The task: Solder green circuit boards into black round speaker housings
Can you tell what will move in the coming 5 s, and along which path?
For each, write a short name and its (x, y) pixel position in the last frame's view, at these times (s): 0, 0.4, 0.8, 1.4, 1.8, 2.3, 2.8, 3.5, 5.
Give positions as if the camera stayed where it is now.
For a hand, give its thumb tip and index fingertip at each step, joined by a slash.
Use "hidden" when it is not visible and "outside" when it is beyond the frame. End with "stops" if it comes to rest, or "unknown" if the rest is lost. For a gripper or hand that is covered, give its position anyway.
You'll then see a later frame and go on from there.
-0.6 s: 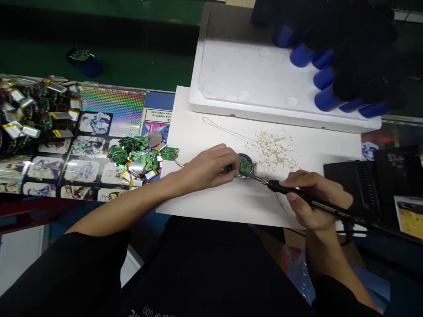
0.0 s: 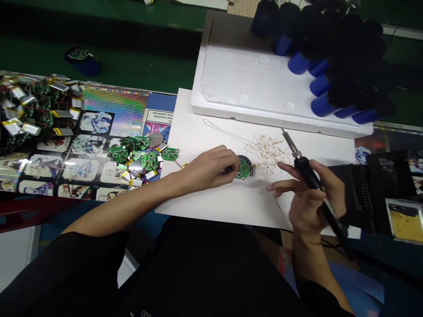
black soldering iron: (312, 180) (271, 173) (272, 170) (309, 221) (303, 220) (303, 219) (312, 217) (304, 191) (300, 189)
round speaker housing with green circuit board: (243, 167) (242, 169) (243, 165) (243, 164) (243, 164) (243, 165) (243, 165) (237, 167) (139, 67)
left hand: (236, 170)/(236, 175) (238, 172)/(238, 174) (239, 173)/(241, 173) (241, 172)/(240, 172) (241, 172)/(240, 172) (241, 172)/(241, 172) (240, 171)/(240, 172) (231, 178)/(232, 176) (302, 77)/(307, 63)
right hand: (311, 188)/(310, 165) (241, 181)/(252, 166) (247, 178)/(251, 165) (297, 211)/(298, 202) (285, 207)/(283, 200) (282, 206)/(281, 201) (306, 209)/(306, 204) (291, 180)/(296, 175) (297, 179)/(291, 170)

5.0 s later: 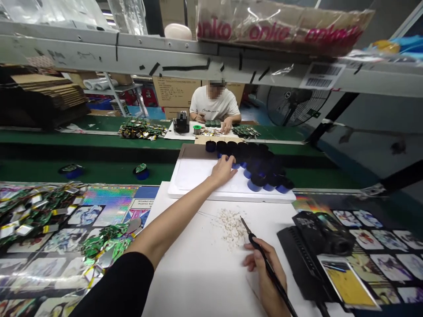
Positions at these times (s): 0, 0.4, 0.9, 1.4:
black soldering iron: (264, 261) (265, 260) (262, 266) (266, 275)
black and blue round speaker housing: (231, 163) (216, 206) (199, 252) (199, 252)
left hand: (237, 171)/(237, 164) (213, 218)/(209, 210) (144, 234)/(147, 227) (147, 237)/(146, 236)
right hand: (257, 249)/(254, 240) (254, 250)/(252, 240) (249, 258)/(246, 247) (245, 259)/(247, 249)

